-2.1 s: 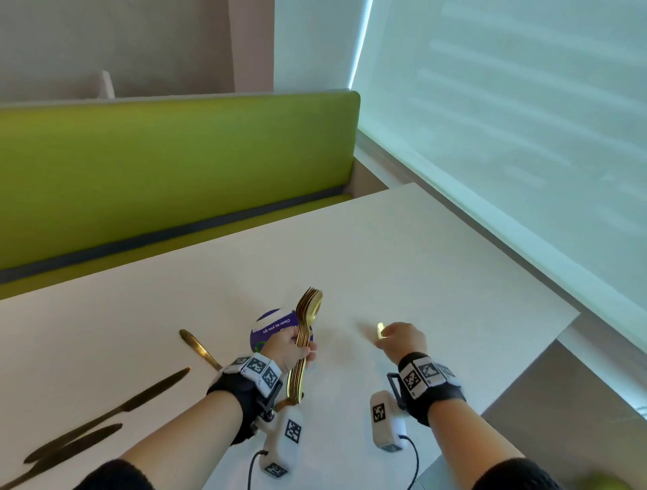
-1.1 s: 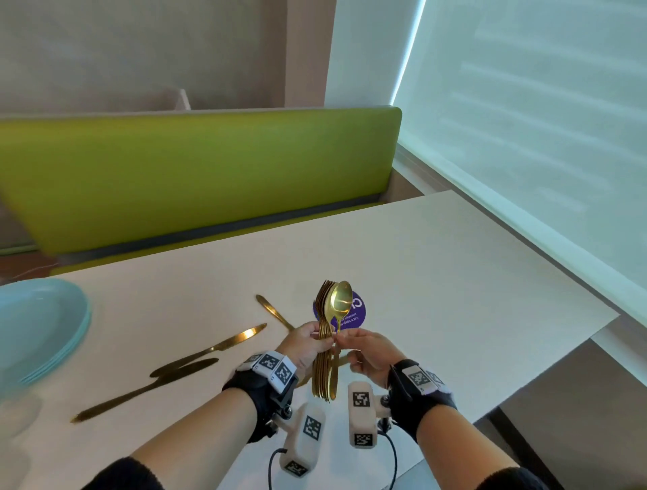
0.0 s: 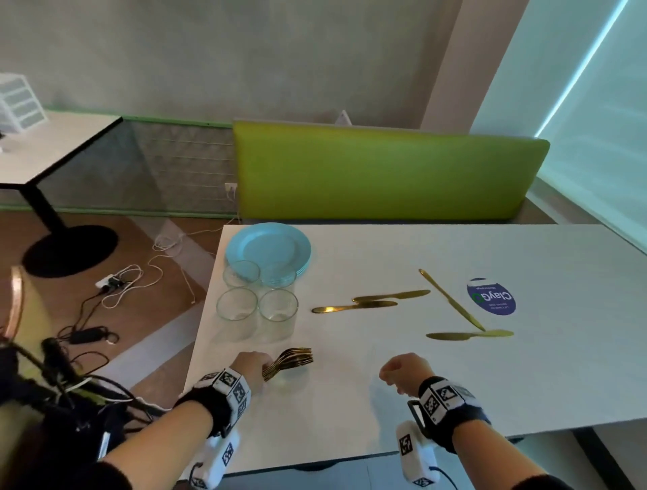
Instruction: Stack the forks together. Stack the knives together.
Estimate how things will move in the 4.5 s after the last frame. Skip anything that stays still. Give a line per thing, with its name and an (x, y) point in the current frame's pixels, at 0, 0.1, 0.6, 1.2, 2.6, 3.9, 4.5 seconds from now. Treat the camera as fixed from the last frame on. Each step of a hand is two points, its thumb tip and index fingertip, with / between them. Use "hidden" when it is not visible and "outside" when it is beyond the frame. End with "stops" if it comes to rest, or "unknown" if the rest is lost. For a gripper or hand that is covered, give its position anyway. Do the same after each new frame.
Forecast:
bunch of gold forks and spoons: (271, 368) (261, 371) (258, 374) (284, 375) (317, 325) stops
gold knife: (470, 334) (470, 334) (470, 334) (470, 334) (456, 349) (348, 281) (354, 278)
gold knife: (354, 307) (354, 307) (354, 307) (354, 307) (354, 307) (363, 308) (389, 329)
left hand: (267, 381)/(271, 365) (254, 383)/(259, 366) (246, 381)/(250, 360) (289, 349)/(290, 339) (422, 293)/(421, 293) (352, 282)/(358, 279) (355, 276)/(363, 274)
right hand: (384, 373)/(383, 378) (379, 372)/(379, 377) (383, 371)/(385, 371) (409, 372)/(410, 371) (477, 338)/(476, 335) (363, 308)/(359, 300) (382, 325)/(382, 326)

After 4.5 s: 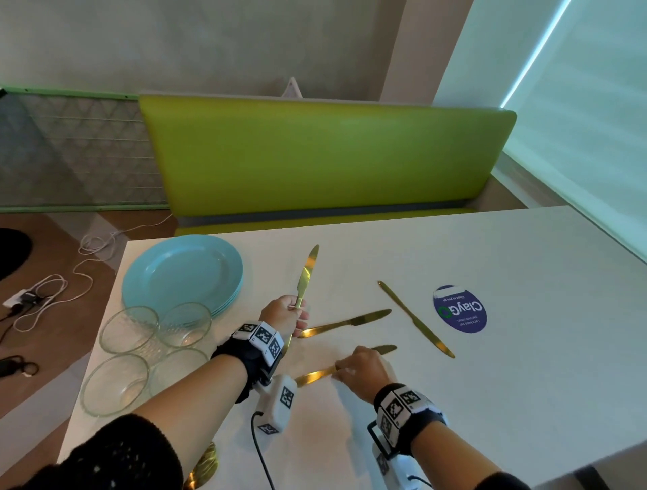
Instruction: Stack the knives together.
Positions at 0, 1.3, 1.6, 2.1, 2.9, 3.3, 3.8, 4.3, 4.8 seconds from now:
gold knife: (299, 299) (344, 315) (330, 313) (291, 295) (309, 304) (325, 309) (332, 305) (324, 303) (335, 301)
gold knife: (342, 367) (351, 318) (331, 313) (296, 298) (314, 306) (328, 309) (333, 305) (324, 303) (335, 301)
gold knife: (346, 323) (346, 323) (346, 323) (344, 324) (356, 330) (333, 312) (331, 308) (321, 306) (333, 302)
gold knife: (414, 318) (414, 318) (414, 318) (414, 318) (414, 318) (414, 318) (414, 318) (404, 306) (393, 322)
left hand: (295, 308)/(305, 304) (341, 335)/(351, 327) (332, 338)/(339, 324) (290, 307)/(300, 307) (309, 315)/(317, 314) (326, 319)/(335, 321) (330, 309)/(337, 313) (319, 309)/(328, 311) (333, 307)/(339, 304)
right hand: (330, 370)/(333, 368) (347, 313)/(347, 321) (329, 313)/(331, 316) (322, 325)/(315, 325) (355, 349)/(360, 354) (336, 333)/(333, 332) (332, 326)/(337, 328) (402, 307)/(405, 310) (396, 317)/(394, 314)

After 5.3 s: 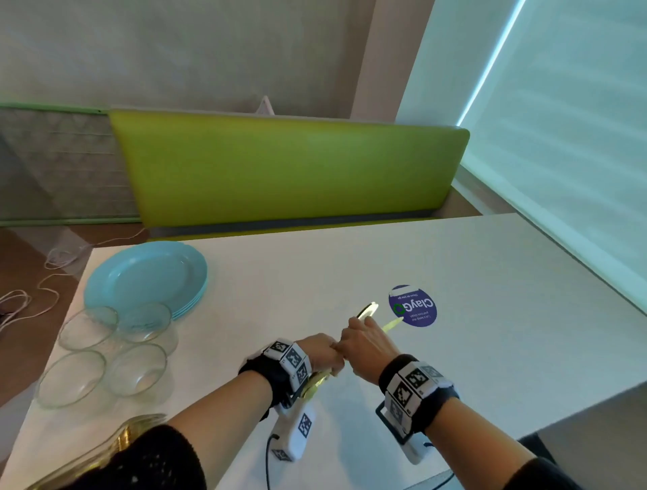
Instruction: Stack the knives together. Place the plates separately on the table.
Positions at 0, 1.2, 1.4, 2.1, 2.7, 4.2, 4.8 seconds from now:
gold knife: (326, 372) outside outside outside outside stops
gold knife: (326, 372) outside outside outside outside hidden hidden
gold knife: (326, 372) outside outside outside outside hidden hidden
gold knife: (372, 336) outside outside outside outside stops
light blue plate: (147, 281) (147, 281) (147, 281) (147, 281) (147, 281) (149, 266) (136, 202)
light blue plate: hidden hidden hidden hidden hidden (148, 270) (131, 211)
light blue plate: hidden hidden hidden hidden hidden (148, 272) (130, 215)
light blue plate: hidden hidden hidden hidden hidden (148, 273) (130, 218)
left hand: (337, 373)/(340, 371) outside/(170, 463) outside outside/(94, 485) (68, 439)/(86, 432) (95, 281)/(91, 262) (55, 206)/(57, 203)
right hand: (367, 390)/(355, 373) (269, 438)/(269, 429) (235, 447)/(236, 438) (213, 450)/(217, 442) (218, 402)/(219, 402) (188, 282)/(207, 263) (196, 232)/(210, 204)

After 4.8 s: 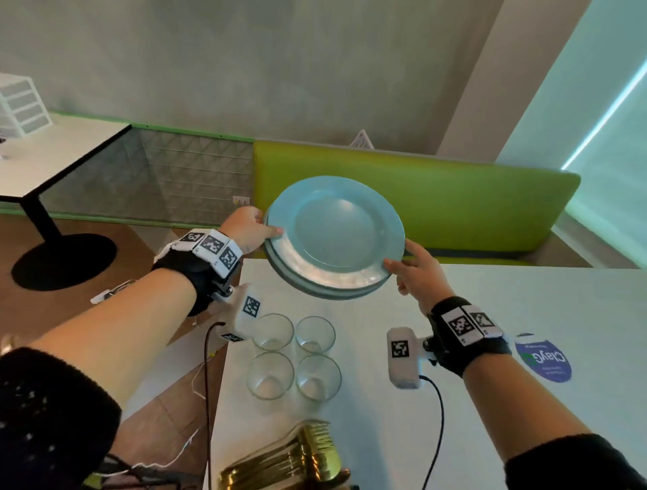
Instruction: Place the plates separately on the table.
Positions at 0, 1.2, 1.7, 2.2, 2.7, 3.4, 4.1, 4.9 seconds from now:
light blue plate: (335, 232) (516, 405) (485, 446) (478, 450) (478, 450) (470, 455) stops
light blue plate: (333, 239) (367, 330) (356, 335) (362, 344) (385, 354) (535, 398) (644, 420) outside
light blue plate: (332, 242) (372, 339) (360, 346) (365, 357) (388, 368) (544, 406) (511, 334) (517, 331)
light blue plate: (331, 245) (372, 342) (359, 348) (365, 359) (388, 370) (542, 408) (510, 336) (516, 334)
left hand: (283, 230)/(275, 227) (324, 315)/(312, 317) (307, 320)/(297, 321) (311, 324)/(303, 326) (335, 329)/(327, 330) (491, 342)/(479, 362) (474, 302)/(456, 308) (481, 302)/(461, 307)
right hand: (385, 264)/(392, 240) (589, 477)/(578, 462) outside outside outside (614, 442)/(603, 436) outside outside

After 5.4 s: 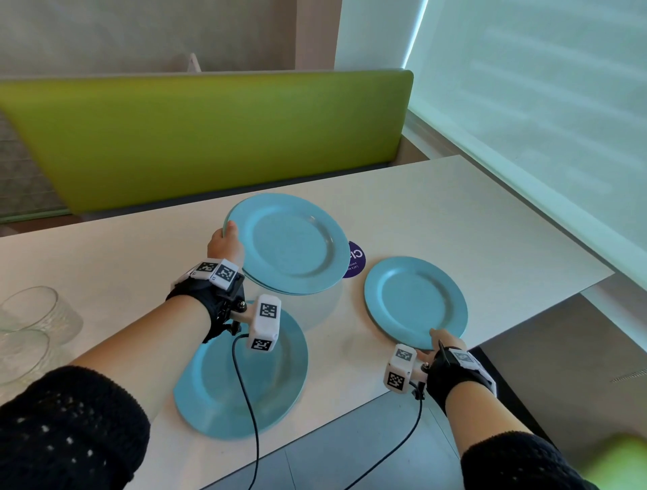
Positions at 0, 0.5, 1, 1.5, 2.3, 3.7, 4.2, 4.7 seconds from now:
light blue plate: (287, 243) (289, 243) (289, 241) (264, 244) (234, 247) (212, 236) stops
light blue plate: (286, 245) (288, 245) (288, 243) (220, 217) (112, 212) (163, 211) (300, 212) (359, 219)
left hand: (229, 220)/(230, 231) (231, 219)/(232, 230) (227, 214)/(232, 226) (165, 194)/(178, 222) (29, 194)/(49, 217) (80, 187)/(103, 212) (223, 188)/(229, 203) (238, 201)/(240, 209)
right hand: (429, 330)/(432, 331) (425, 341)/(420, 341) (390, 275)/(387, 277) (306, 255)/(305, 251) (254, 256)/(257, 255) (224, 234)/(228, 244) (328, 231)/(327, 229) (375, 239)/(372, 242)

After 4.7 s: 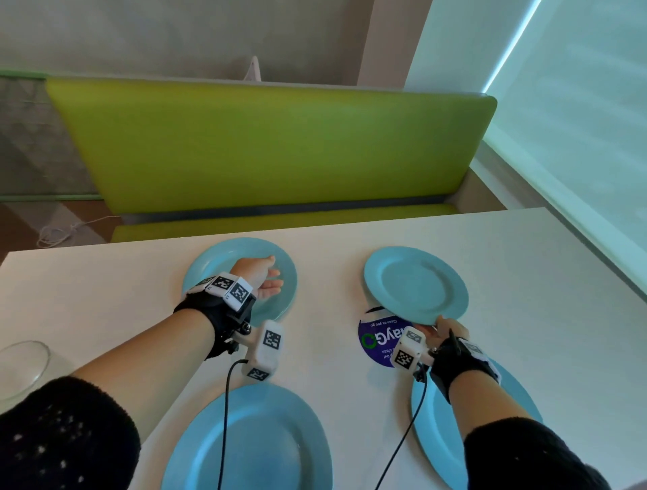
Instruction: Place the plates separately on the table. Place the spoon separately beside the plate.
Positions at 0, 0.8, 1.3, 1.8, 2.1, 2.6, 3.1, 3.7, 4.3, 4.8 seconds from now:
light blue plate: (416, 285) (401, 270) (399, 265) stops
left hand: (275, 257)/(276, 263) (265, 265)/(264, 271) (262, 274)/(260, 280) (263, 294)/(263, 295) (211, 371)/(206, 381) outside outside outside outside outside
right hand: (434, 320)/(429, 319) (406, 302)/(411, 302) (406, 300)/(407, 301) (415, 341)/(415, 339) (375, 406)/(369, 410) outside outside outside outside outside

